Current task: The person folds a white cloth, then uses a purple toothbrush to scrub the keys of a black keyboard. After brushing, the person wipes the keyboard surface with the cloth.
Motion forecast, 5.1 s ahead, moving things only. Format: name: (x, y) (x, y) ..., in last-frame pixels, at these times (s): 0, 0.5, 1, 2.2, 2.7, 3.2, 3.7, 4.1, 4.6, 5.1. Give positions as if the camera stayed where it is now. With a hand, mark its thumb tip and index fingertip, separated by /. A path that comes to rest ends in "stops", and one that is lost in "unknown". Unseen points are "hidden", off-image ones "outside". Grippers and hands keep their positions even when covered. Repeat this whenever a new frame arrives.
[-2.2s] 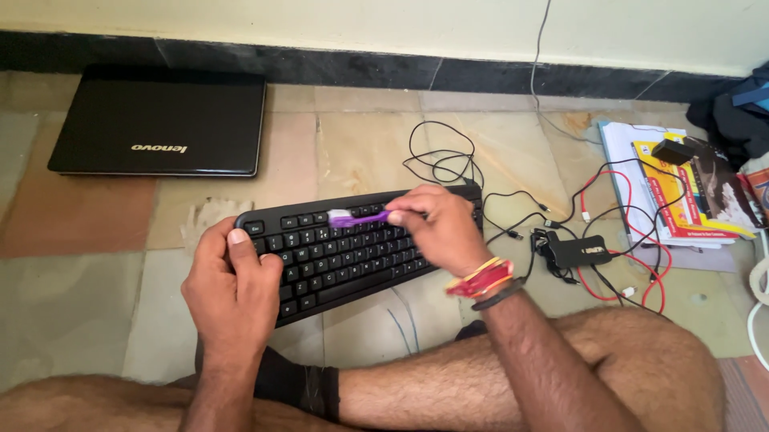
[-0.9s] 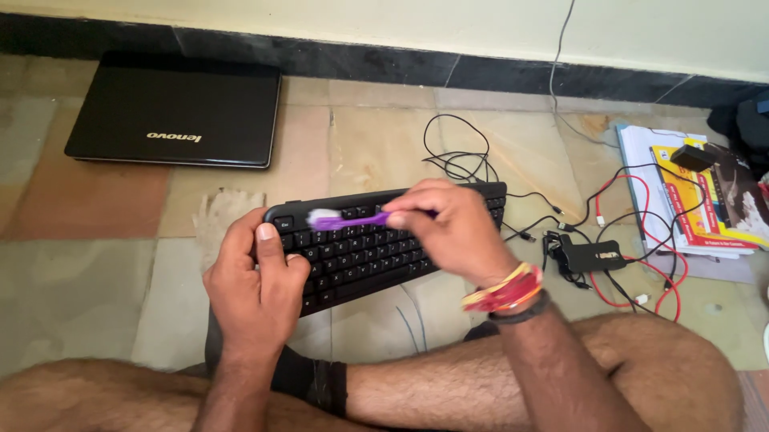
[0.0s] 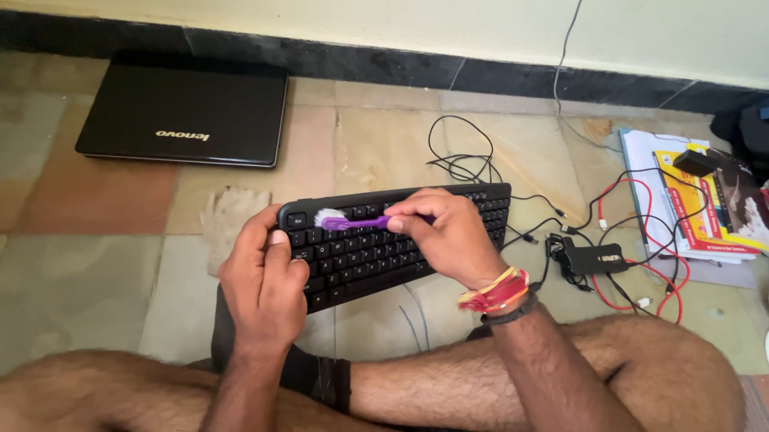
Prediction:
black keyboard: (396, 242) (396, 245) (392, 245) (385, 241) (381, 241) (383, 240) (383, 242) (382, 240) (379, 242) (374, 233)
purple toothbrush: (371, 222) (376, 229) (410, 227) (441, 224) (455, 222) (481, 212) (499, 212) (499, 202) (491, 217) (469, 223)
left hand: (280, 238)/(287, 208) (276, 245)/(285, 211) (275, 243)/(284, 213) (274, 228)/(276, 213) (272, 225)/(273, 214) (273, 222)/(270, 213) (272, 228)/(269, 212) (270, 227)/(270, 211) (271, 228)/(260, 206) (256, 233)/(249, 194)
right hand: (388, 222)/(384, 212) (394, 232)/(389, 223) (426, 225)/(422, 219) (468, 229)/(466, 225) (479, 233)/(480, 231) (501, 221)/(503, 219) (509, 219)/(515, 222) (503, 222)/(502, 223) (496, 221)/(501, 227) (475, 231)/(477, 235)

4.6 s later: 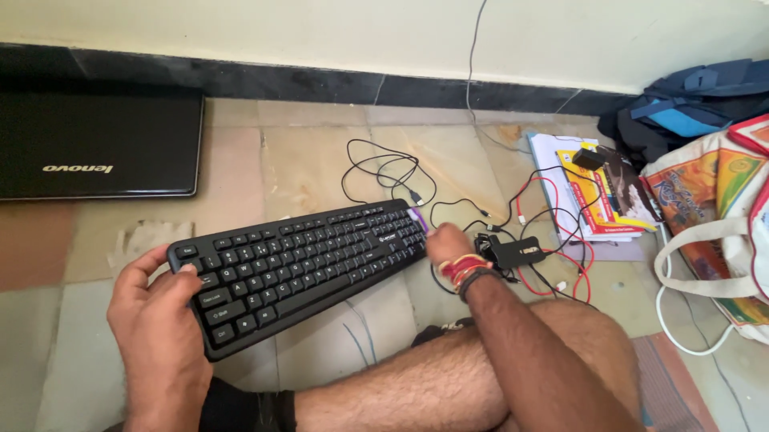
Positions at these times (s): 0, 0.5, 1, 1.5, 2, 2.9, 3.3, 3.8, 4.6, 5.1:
black keyboard: (312, 269) (305, 261) (302, 261) (293, 260) (282, 258) (305, 260) (304, 260) (307, 257) (311, 258) (313, 259)
purple toothbrush: (424, 226) (404, 235) (343, 255) (264, 295) (259, 273) (319, 253) (349, 244) (381, 239) (429, 236) (410, 236)
left hand: (188, 271)/(174, 248) (169, 280)/(158, 237) (159, 285)/(158, 238) (142, 287)/(168, 238) (112, 294)/(162, 242) (189, 294)/(195, 245) (202, 289)/(195, 245) (201, 289)/(192, 245) (203, 288)/(194, 244) (204, 281)/(194, 249)
right hand: (429, 230)/(435, 235) (410, 242)/(412, 245) (357, 262)/(359, 269) (292, 297)/(292, 301) (282, 282)/(282, 276) (339, 248)/(331, 242) (362, 241)/(357, 236) (394, 239)/(392, 234) (446, 237)/(445, 238) (424, 240)/(422, 238)

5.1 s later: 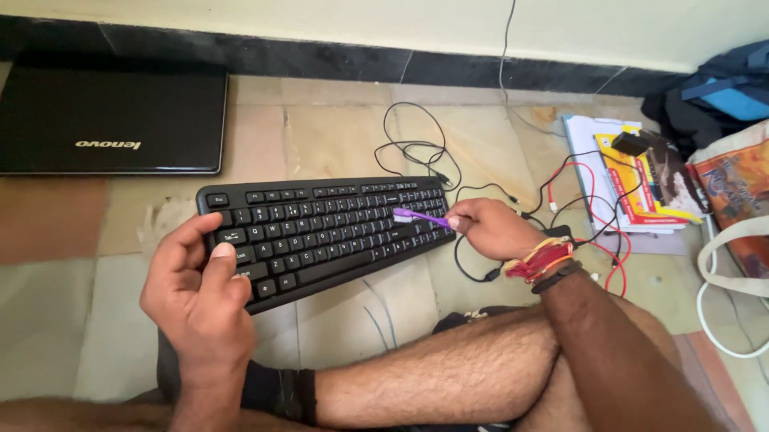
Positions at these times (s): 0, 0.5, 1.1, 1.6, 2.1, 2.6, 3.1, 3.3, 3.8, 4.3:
purple toothbrush: (434, 220) (405, 236) (378, 234) (379, 234) (393, 230) (370, 225) (343, 245) (311, 263) (359, 251) (414, 237)
left hand: (226, 252)/(217, 218) (204, 252)/(205, 225) (214, 258)/(216, 218) (224, 259)/(221, 218) (225, 262)/(223, 221) (203, 269)/(214, 214) (189, 276)/(192, 205) stops
right hand: (448, 223)/(446, 222) (423, 239)/(417, 235) (398, 234)/(390, 228) (393, 234)/(387, 228) (408, 224)/(405, 222) (387, 223)/(385, 219) (362, 244)/(357, 240) (340, 265)/(334, 261) (381, 250)/(374, 246) (433, 233)/(429, 230)

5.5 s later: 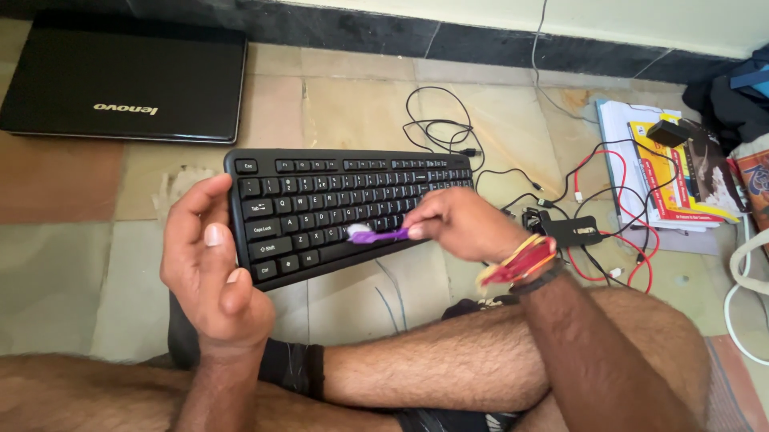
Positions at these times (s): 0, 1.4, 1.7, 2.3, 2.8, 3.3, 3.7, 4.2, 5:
purple toothbrush: (394, 234) (329, 249) (329, 249) (387, 237) (420, 228) (400, 223) (409, 215) (436, 177) (367, 219)
left hand: (217, 237)/(223, 183) (200, 241)/(221, 178) (199, 245)/(224, 183) (195, 242)/(224, 183) (193, 243)/(221, 182) (197, 238)/(225, 182) (205, 229)/(228, 184) (212, 221)/(218, 188) (206, 225)/(208, 193)
right hand: (414, 233)/(410, 227) (357, 255)/(346, 252) (364, 247)/(352, 244) (409, 235)/(406, 232) (445, 228)/(442, 228) (424, 227)/(424, 229) (437, 220)/(437, 217) (454, 184)/(460, 183) (416, 247)/(388, 225)

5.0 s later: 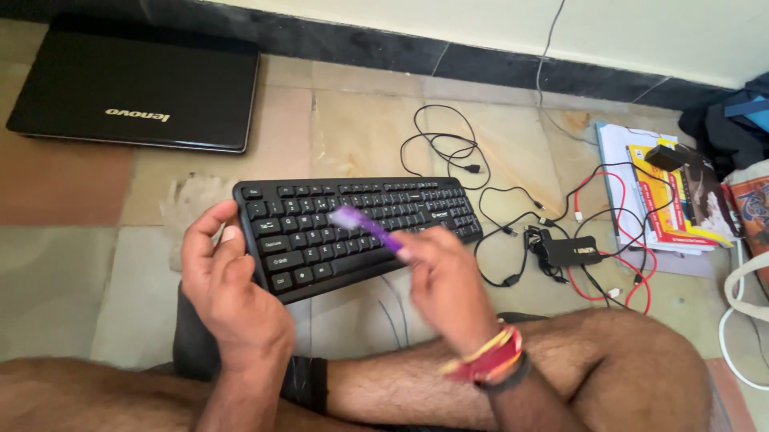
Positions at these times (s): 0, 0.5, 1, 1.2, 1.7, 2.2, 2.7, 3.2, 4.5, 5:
purple toothbrush: (379, 233) (372, 245) (370, 257) (452, 229) (420, 230) (386, 247) (405, 250) (401, 253) (344, 272) (327, 294)
right hand: (425, 261)/(399, 239) (406, 271)/(392, 254) (403, 284)/(386, 257) (464, 245)/(457, 230) (429, 247)/(423, 227) (389, 282)/(385, 253) (413, 280)/(407, 248) (409, 289)/(401, 252) (368, 320)/(356, 283) (344, 343)/(331, 300)

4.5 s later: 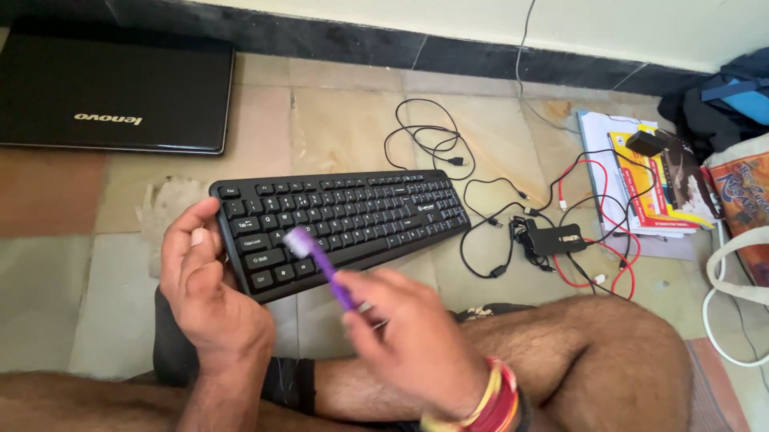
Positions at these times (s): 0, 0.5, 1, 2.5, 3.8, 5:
purple toothbrush: (328, 271) (309, 294) (384, 259) (351, 270) (442, 232) (334, 252)
right hand: (353, 320)/(340, 282) (328, 344)/(314, 301) (405, 296)/(387, 263) (383, 297)/(365, 271) (462, 255)/(448, 238) (354, 291)/(344, 260)

